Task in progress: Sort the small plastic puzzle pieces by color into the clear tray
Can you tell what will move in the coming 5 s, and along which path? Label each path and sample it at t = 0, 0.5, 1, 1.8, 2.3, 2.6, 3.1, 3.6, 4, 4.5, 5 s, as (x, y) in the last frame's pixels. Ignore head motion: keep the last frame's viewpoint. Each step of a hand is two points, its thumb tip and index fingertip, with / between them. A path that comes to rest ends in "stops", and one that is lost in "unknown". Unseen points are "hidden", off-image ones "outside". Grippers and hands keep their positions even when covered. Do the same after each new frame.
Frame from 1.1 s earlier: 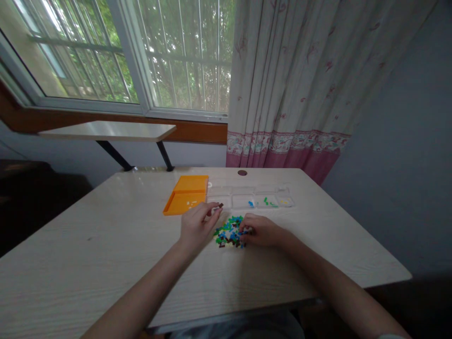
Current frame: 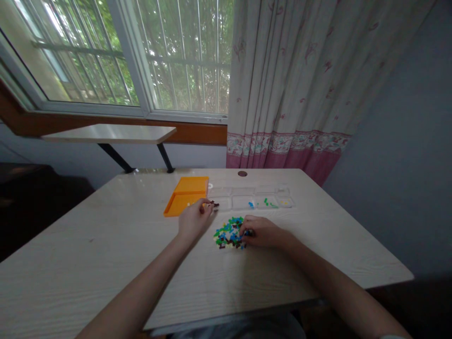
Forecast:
small blue plastic piece: hidden hidden (236, 229) (235, 233) (235, 231) (235, 230) (237, 226) (258, 200) (257, 201) (253, 201) (251, 203)
left hand: (213, 206)/(209, 205) (220, 214)/(218, 215) (233, 233)/(233, 232) (233, 237)/(233, 239) (231, 233)/(233, 235) (231, 232)/(233, 234) (235, 226)/(232, 231) (223, 223)/(222, 224) stops
right hand: (245, 240)/(242, 236) (244, 237)/(241, 236) (239, 233)/(241, 229) (237, 238)/(238, 236) (238, 233)/(238, 231) (238, 233)/(237, 230) (240, 228)/(238, 225) (260, 203)/(258, 199) (258, 204)/(257, 200) (255, 203)/(255, 200) (252, 207)/(250, 203)

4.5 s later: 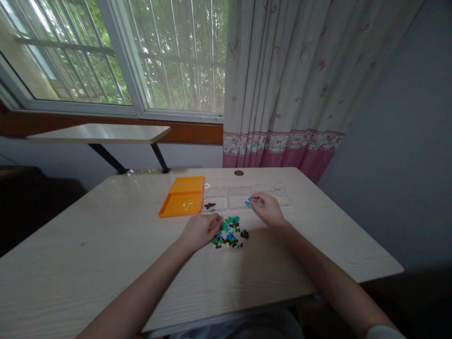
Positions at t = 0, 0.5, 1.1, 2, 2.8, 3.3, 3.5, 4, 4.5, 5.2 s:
small green plastic piece: hidden hidden hidden hidden (232, 227) (233, 222) (241, 211) (251, 201) (252, 201) (262, 196)
left hand: (220, 223)/(219, 224) (219, 222)/(217, 223) (225, 223)/(230, 217) (229, 231)/(231, 228) (230, 229)/(231, 228) (229, 225)/(231, 222) (222, 221)/(227, 220) (220, 223)/(227, 220) (221, 224)/(227, 221) (220, 224)/(224, 224)
right hand: (252, 202)/(251, 199) (249, 205)/(247, 202) (241, 224)/(234, 219) (235, 232)/(233, 227) (236, 232)/(234, 225) (237, 224)/(236, 221) (245, 215)/(243, 211) (254, 205)/(253, 200) (254, 205)/(253, 200) (265, 199)/(264, 197)

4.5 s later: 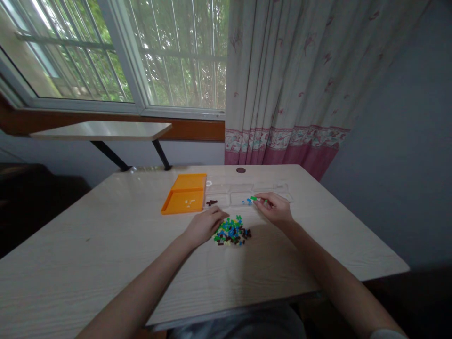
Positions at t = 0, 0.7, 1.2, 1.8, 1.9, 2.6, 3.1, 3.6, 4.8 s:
small green plastic piece: (254, 198) (264, 193) (265, 197) hidden hidden hidden hidden hidden hidden
small green plastic piece: hidden hidden hidden (235, 221) (236, 221) (235, 222) (237, 223) (254, 200) (262, 193)
left hand: (222, 221)/(229, 218) (222, 221)/(226, 221) (221, 221)/(223, 221) (234, 223)/(233, 224) (234, 223)/(233, 225) (235, 222)/(233, 225) (235, 224)/(234, 226) (218, 218)/(221, 218) (216, 223)/(216, 224)
right hand: (256, 202)/(255, 198) (267, 196)/(266, 194) (263, 200)/(262, 199) (237, 225)/(236, 220) (238, 225)/(236, 221) (238, 225)/(235, 221) (238, 227)/(234, 222) (255, 204)/(254, 201) (262, 197)/(261, 195)

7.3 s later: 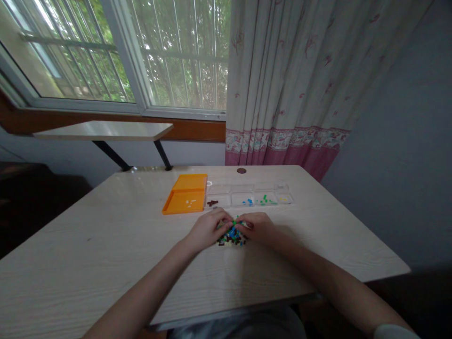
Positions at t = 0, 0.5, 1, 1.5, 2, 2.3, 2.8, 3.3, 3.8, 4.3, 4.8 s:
small green plastic piece: (234, 222) (254, 203) (254, 203) (255, 204) (254, 203) (265, 194) (264, 198) hidden hidden hidden hidden
small yellow plastic piece: hidden hidden hidden hidden hidden hidden hidden (235, 220) (235, 222) (235, 223) (242, 213)
left hand: (231, 224)/(231, 225) (215, 218)/(213, 220) (222, 223)/(227, 222) (222, 223)/(226, 222) (222, 223)/(226, 222) (221, 224)/(226, 223) (222, 224)/(225, 224) (228, 224)/(229, 224) (232, 225)/(233, 226) (232, 225)/(234, 226) (226, 222)/(227, 223)
right hand: (238, 226)/(237, 223) (254, 206)/(253, 203) (255, 205)/(254, 202) (256, 206)/(254, 203) (256, 206)/(254, 203) (267, 197)/(266, 196) (266, 198)/(264, 198) (240, 225)/(239, 223) (239, 226)/(238, 224) (238, 226)/(238, 225) (245, 215)/(244, 214)

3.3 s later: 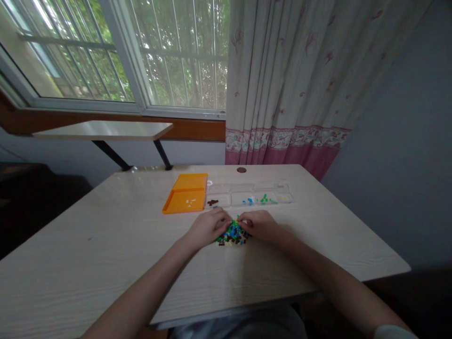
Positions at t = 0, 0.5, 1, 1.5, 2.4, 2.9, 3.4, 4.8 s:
small yellow plastic piece: (235, 219) (236, 221) (236, 222) (242, 212) (256, 199) (287, 195) hidden hidden
left hand: (229, 223)/(229, 224) (233, 224)/(233, 225) (233, 225)/(234, 226) (227, 222)/(228, 222) (224, 223)/(225, 225) (224, 223)/(225, 224) (224, 222)/(224, 224) (237, 229)/(236, 229)
right hand: (241, 224)/(239, 222) (240, 226)/(239, 224) (239, 225)/(238, 224) (245, 214)/(244, 214) (259, 202)/(256, 200) (289, 195)/(290, 196) (267, 205)/(265, 207) (240, 227)/(238, 224)

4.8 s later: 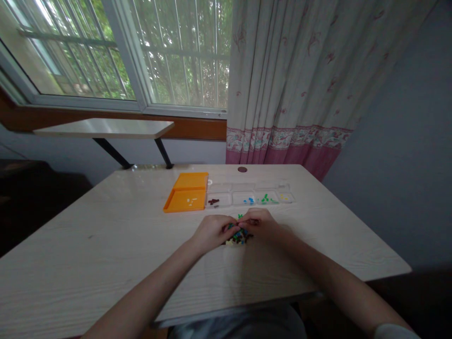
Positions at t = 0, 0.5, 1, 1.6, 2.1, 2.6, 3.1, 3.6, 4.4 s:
small brown plastic piece: hidden (238, 221) (238, 222) (218, 201) (216, 200) (215, 200) (213, 201) hidden hidden
left hand: (238, 229)/(237, 228) (234, 226)/(237, 224) (233, 225)/(236, 224) (216, 207)/(216, 205) (213, 205)/(213, 203) (212, 203)/(211, 202) (211, 204)/(211, 202) (231, 225)/(233, 222) (234, 228)/(237, 225)
right hand: (241, 226)/(239, 224) (241, 225)/(239, 221) (240, 227)/(240, 222) (250, 229)/(249, 229) (250, 229)/(248, 229) (250, 229)/(247, 229) (253, 231)/(246, 229) (248, 222)/(247, 220) (242, 227)/(241, 224)

